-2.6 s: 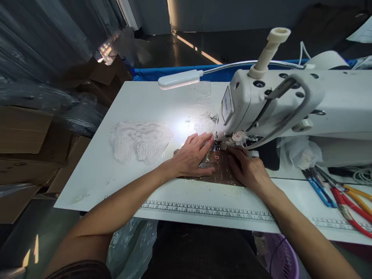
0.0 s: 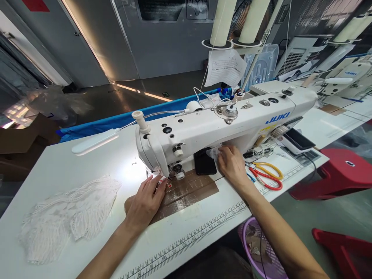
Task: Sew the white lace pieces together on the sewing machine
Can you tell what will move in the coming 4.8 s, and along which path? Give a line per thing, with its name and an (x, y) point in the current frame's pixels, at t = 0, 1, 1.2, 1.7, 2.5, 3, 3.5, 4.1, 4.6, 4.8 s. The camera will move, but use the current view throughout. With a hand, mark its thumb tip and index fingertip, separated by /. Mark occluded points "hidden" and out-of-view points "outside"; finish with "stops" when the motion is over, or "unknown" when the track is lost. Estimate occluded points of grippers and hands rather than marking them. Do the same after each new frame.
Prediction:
bundle of white lace and lining pieces: (216, 153) (214, 157) (212, 158) (209, 183) (199, 229) (200, 215) (240, 184) (263, 193) (237, 194) (203, 203)
folded sheer white mesh pieces: hidden hidden hidden (203, 186) (184, 214) (167, 235) (159, 236) (217, 148) stops
left hand: (161, 188)/(168, 180) (163, 189)/(167, 183) (164, 190)/(167, 184) (189, 223)/(187, 199) (188, 247)/(193, 217) (165, 248)/(171, 238) (158, 247)/(163, 237) (229, 158)/(224, 147) (216, 175)/(215, 165) (210, 199)/(205, 190)
right hand: (220, 156)/(217, 150) (217, 157)/(221, 150) (214, 159)/(218, 150) (214, 193)/(215, 182) (202, 209)/(194, 214) (199, 204)/(196, 197) (243, 173)/(239, 172) (265, 180)/(253, 175) (234, 186)/(225, 187) (204, 197)/(198, 202)

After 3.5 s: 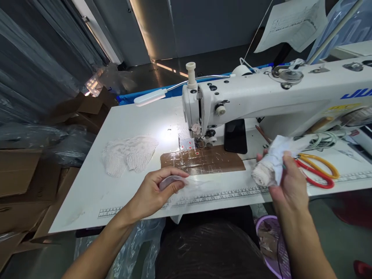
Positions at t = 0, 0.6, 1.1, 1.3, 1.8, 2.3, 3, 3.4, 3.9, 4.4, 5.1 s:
bundle of white lace and lining pieces: (272, 163) (304, 178) (269, 169) (228, 168) (183, 170) (181, 167) (183, 166) (189, 175) (189, 182) (213, 166) (208, 173)
folded sheer white mesh pieces: (181, 186) (250, 130) (248, 129) (248, 129) (248, 129) (248, 129) hidden hidden hidden hidden hidden
thin rubber band: hidden hidden hidden hidden hidden hidden hidden (184, 179) (187, 184) (205, 192) (199, 183)
left hand: (186, 183)/(189, 179) (265, 137)/(262, 126) (248, 146)/(248, 139) (237, 164)/(231, 160) (190, 167)/(187, 166) (183, 161)/(183, 161) (183, 168)/(187, 162) (181, 184)/(185, 181) (180, 186)/(181, 187) (198, 203)/(196, 212) (189, 179)/(194, 171)
right hand: (281, 152)/(275, 151) (310, 164)/(293, 158) (267, 160)/(254, 161) (231, 161)/(222, 167) (224, 140)/(241, 136) (232, 146)/(245, 136) (222, 149)/(239, 136) (178, 178)/(177, 174) (185, 171)/(187, 184) (213, 156)/(204, 157) (209, 166)/(199, 160)

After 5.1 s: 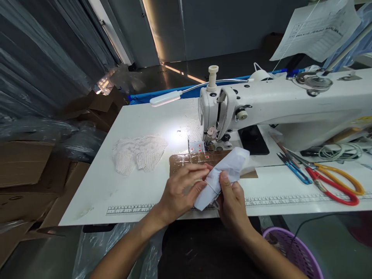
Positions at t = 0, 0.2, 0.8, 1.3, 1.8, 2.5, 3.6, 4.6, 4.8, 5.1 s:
bundle of white lace and lining pieces: (222, 178) (225, 183) (226, 186) (237, 180) (240, 166) (238, 142) stops
thin rubber band: (212, 188) (219, 195) (212, 201) (182, 188) (178, 180) stops
blue thread snips: (295, 169) (295, 169) (295, 169) (295, 169) (295, 169) (295, 169) (203, 156) (285, 164) (306, 166) (330, 178)
sewn white lace piece: hidden hidden hidden hidden (192, 129) (183, 132) (188, 148) (117, 160) (121, 161) (121, 161)
left hand: (203, 183)/(209, 175) (213, 193)/(220, 190) (210, 211)/(210, 205) (181, 188)/(180, 184) (197, 137)/(201, 137) (191, 139)/(188, 141) (190, 149)/(190, 151) (104, 167)/(103, 162) (110, 161)/(108, 157) (200, 182)/(206, 163)
right hand: (224, 172)/(211, 164) (226, 176)/(212, 169) (223, 179)/(211, 176) (232, 169)/(226, 172) (233, 164)/(238, 160) (249, 146)/(251, 135) (207, 162)/(206, 152) unknown

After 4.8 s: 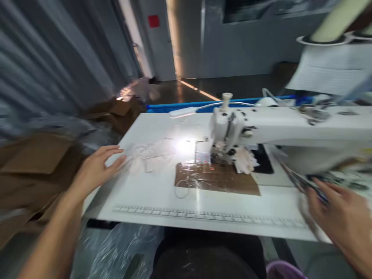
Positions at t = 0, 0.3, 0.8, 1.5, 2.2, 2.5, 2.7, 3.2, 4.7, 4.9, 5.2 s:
bundle of white lace and lining pieces: (245, 160) (245, 160) (248, 157) (250, 161) (258, 161) (251, 161) (249, 163) stops
blue thread snips: (314, 191) (337, 206) stops
stack of scalloped white lace pieces: hidden hidden hidden hidden hidden hidden hidden hidden outside (296, 185) (224, 199)
left hand: (130, 158)/(128, 155) (206, 189)/(213, 173) (264, 184)/(259, 167) (250, 177)/(251, 160) (264, 184)/(261, 170) (243, 163)/(243, 170) (239, 169)/(240, 170) (245, 172)/(241, 170) (245, 170)/(239, 165) (241, 164)/(236, 167) (236, 160)/(235, 167)
right hand: (305, 186)/(302, 178) (261, 159)/(261, 152) (260, 155)/(263, 149) (258, 175)/(256, 170) (274, 164)/(268, 166) (255, 176)/(245, 172) (257, 176)/(249, 172) (247, 177)/(246, 179) outside (307, 193)/(295, 188) (216, 217)/(211, 212)

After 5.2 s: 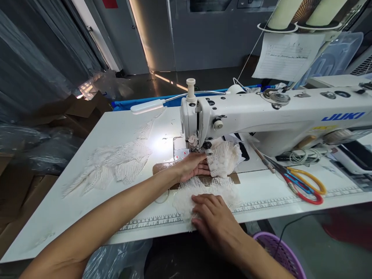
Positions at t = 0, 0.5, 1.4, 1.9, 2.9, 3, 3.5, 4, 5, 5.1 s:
stack of scalloped white lace pieces: hidden hidden (230, 156) (233, 157) (245, 155) (252, 151) (277, 145) (306, 159) (210, 198) (210, 197)
left hand: (212, 154)/(212, 161) (219, 157)/(215, 156) (224, 162)/(212, 156) (223, 163)/(213, 156) (222, 160)/(215, 157) (222, 160)/(215, 158) (221, 157)/(215, 156) (212, 165)/(210, 156) (208, 230)/(214, 214) (205, 220)/(210, 212)
right hand: (196, 220)/(191, 214) (219, 169)/(220, 167) (237, 156)/(233, 157) (242, 156)/(237, 160) (257, 150)/(253, 151) (264, 147)/(259, 148) (307, 141)/(299, 141) (325, 156)/(323, 153) (236, 157)/(243, 145) (232, 156)/(243, 145)

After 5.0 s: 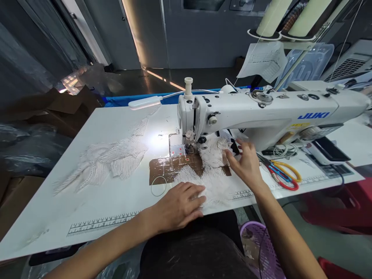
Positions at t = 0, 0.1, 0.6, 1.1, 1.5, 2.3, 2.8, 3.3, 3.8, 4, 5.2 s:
bundle of white lace and lining pieces: (214, 151) (214, 151) (215, 151) (214, 151) (215, 147) (227, 147) (231, 147) (227, 143) (216, 149) (217, 150) (216, 144)
single sheer white mesh piece: hidden hidden hidden hidden hidden hidden hidden hidden (218, 158) (217, 160) (181, 163)
left hand: (203, 216)/(208, 202) (200, 207)/(204, 200) (210, 162)/(206, 152) (210, 158)/(206, 149) (210, 161)/(209, 149) (223, 159)/(224, 145) (222, 165)/(215, 157) (213, 163)/(213, 158) (208, 159)/(211, 161) (212, 162)/(207, 163) (163, 154)/(164, 163)
right hand: (227, 151)/(234, 140) (223, 151)/(234, 140) (227, 141)/(231, 130) (228, 141)/(234, 129) (211, 159)/(213, 145) (233, 139)/(236, 152) (245, 138)/(243, 138) (249, 129)/(244, 130) (221, 145)/(215, 137) (229, 151)/(221, 145) (207, 161)/(207, 156)

